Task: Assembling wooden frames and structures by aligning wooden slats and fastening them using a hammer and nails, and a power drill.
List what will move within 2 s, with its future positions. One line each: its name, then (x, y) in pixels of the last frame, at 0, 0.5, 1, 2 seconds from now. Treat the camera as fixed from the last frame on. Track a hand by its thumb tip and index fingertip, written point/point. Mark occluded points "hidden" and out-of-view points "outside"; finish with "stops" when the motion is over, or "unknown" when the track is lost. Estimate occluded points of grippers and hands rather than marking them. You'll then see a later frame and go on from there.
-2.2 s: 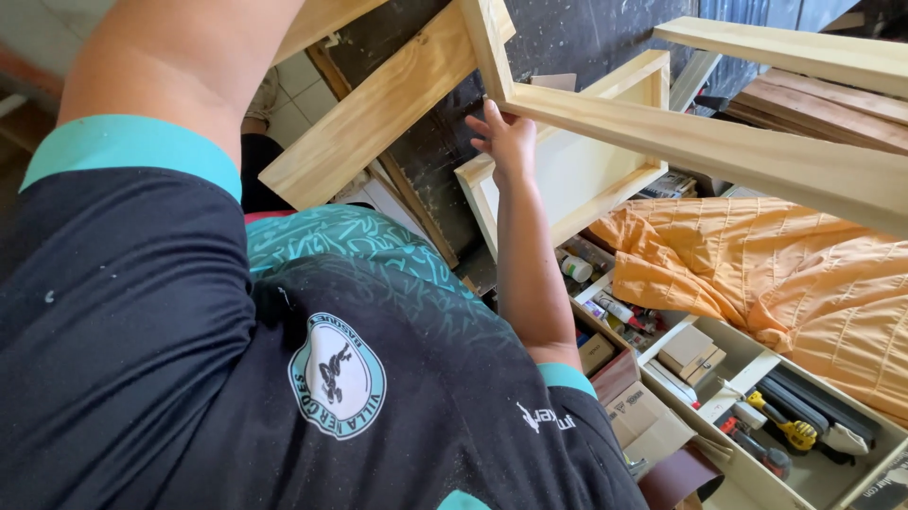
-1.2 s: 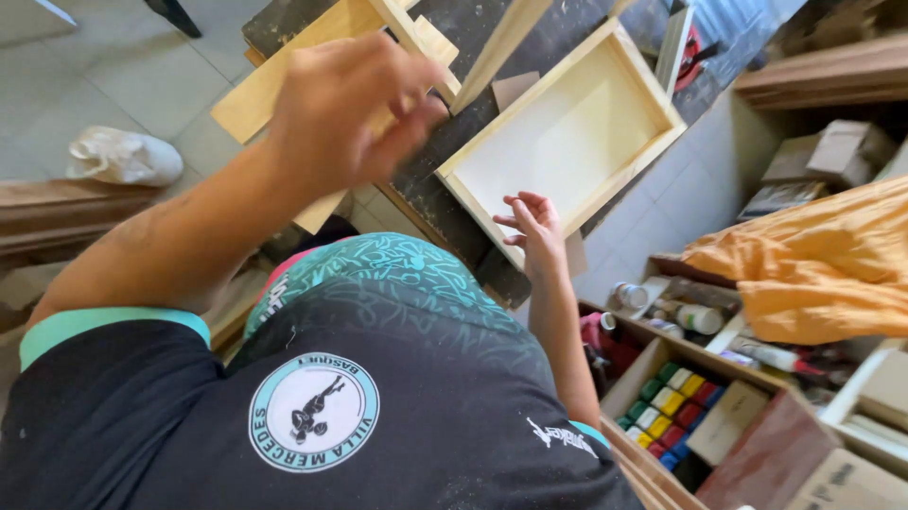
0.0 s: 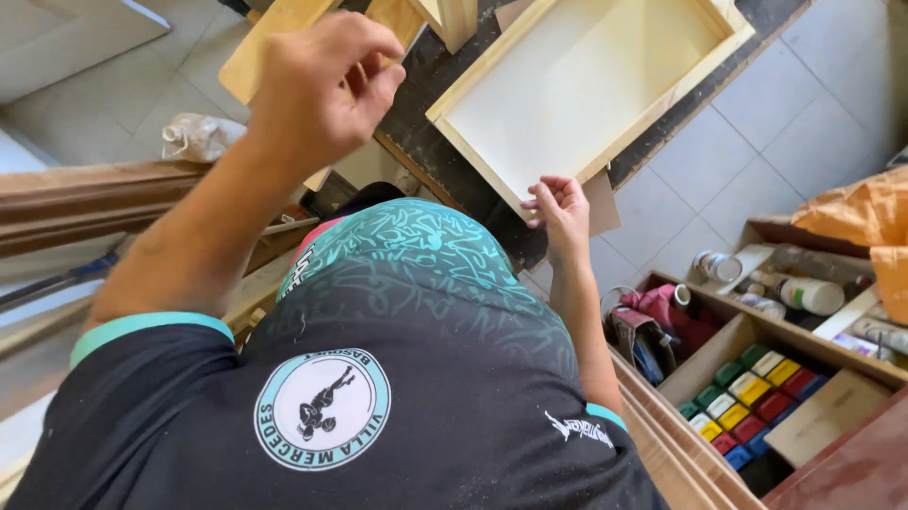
shallow wooden tray with white bottom: (589, 78) (580, 81) (641, 102) (206, 52)
left hand: (406, 80)/(398, 79) (459, 115)/(432, 120) (430, 154)/(408, 100) (89, 150)/(52, 129)
right hand: (540, 182)/(545, 177) (568, 160)/(609, 160) (553, 180)/(592, 171) (316, 91)/(317, 110)

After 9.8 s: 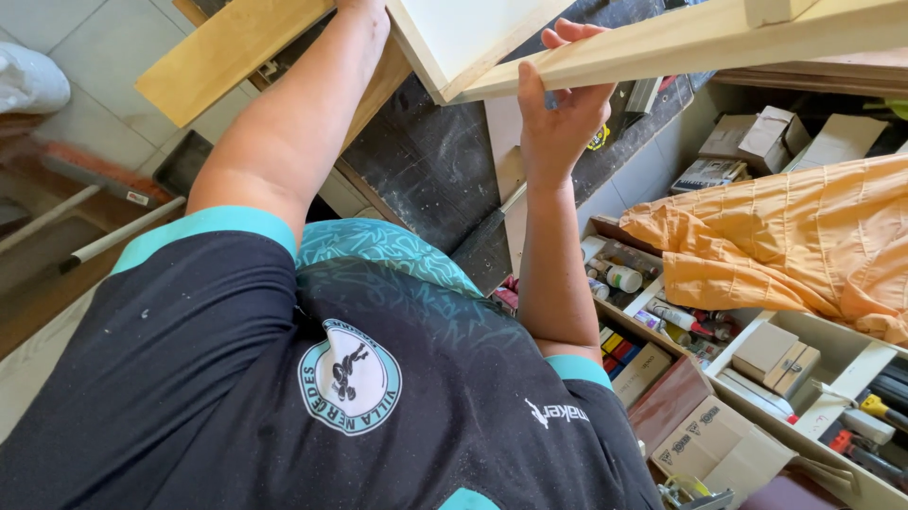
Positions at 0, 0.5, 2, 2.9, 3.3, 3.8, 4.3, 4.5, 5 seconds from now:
shallow wooden tray with white bottom: hidden hidden outside (178, 72) (448, 171) (605, 228) (641, 190) (615, 165) (583, 138)
right hand: (527, 62)/(580, 34) (542, 65)/(603, 43) (543, 65)/(618, 43) unknown

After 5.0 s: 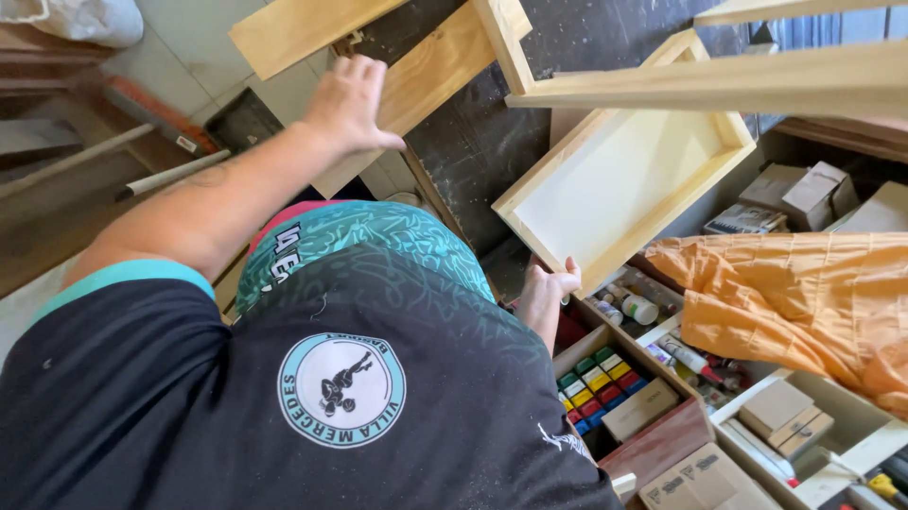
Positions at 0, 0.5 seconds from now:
left hand: (402, 141)/(379, 79) (396, 135)/(395, 51)

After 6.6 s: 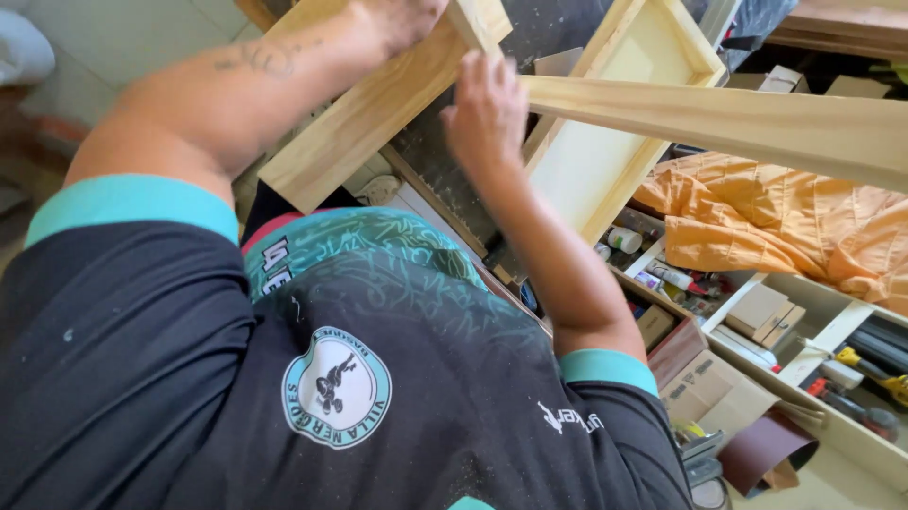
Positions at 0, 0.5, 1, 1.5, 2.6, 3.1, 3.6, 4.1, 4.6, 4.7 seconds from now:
shallow wooden tray with white bottom: (617, 139) (617, 139) (581, 155) (576, 158) hidden hidden hidden hidden hidden hidden
small translucent plastic container: hidden hidden hidden hidden hidden hidden (808, 353) (829, 366) (747, 335) (732, 338)
left hand: (400, 27)/(416, 7) (490, 174)/(492, 166) (522, 150)/(516, 112) (520, 134)/(517, 126) unknown
right hand: (466, 108)/(486, 61) (477, 221)/(491, 196) (542, 316)/(545, 310) (531, 352)/(530, 348) (644, 312)/(641, 310) (681, 287)/(678, 287) (739, 307)/(742, 307) (839, 361)/(848, 380) (755, 335)/(758, 354) (742, 336)/(740, 354)

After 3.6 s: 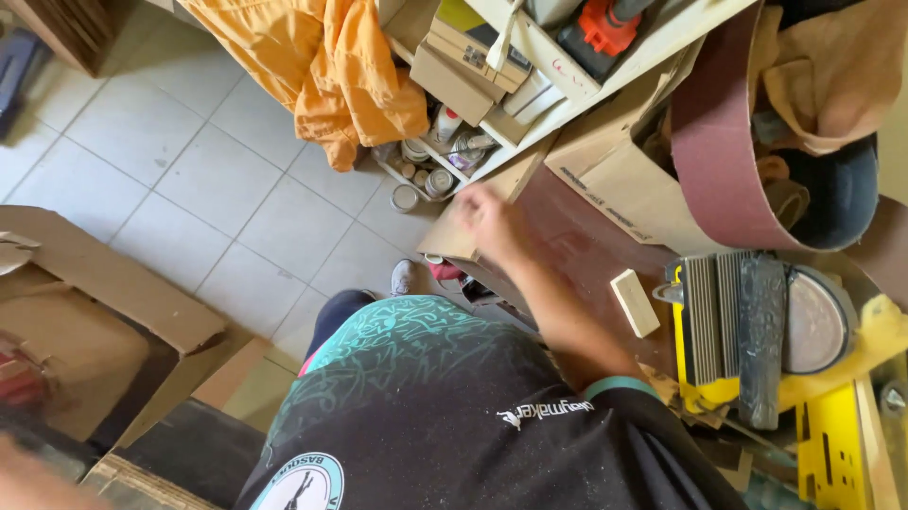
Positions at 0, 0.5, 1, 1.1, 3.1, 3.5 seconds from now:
small translucent plastic container: (553, 10) outside (501, 220) (510, 235) (609, 271) (609, 271)
left hand: (8, 303)/(0, 299) (296, 196)/(295, 188) (434, 211)/(452, 191) (457, 225)/(481, 200) (549, 21)/(557, 43) (558, 167)/(546, 147)
right hand: (453, 223)/(454, 206) outside (497, 221)/(536, 211) (502, 236)/(539, 227) (572, 277)/(579, 277) (586, 197)/(570, 191)

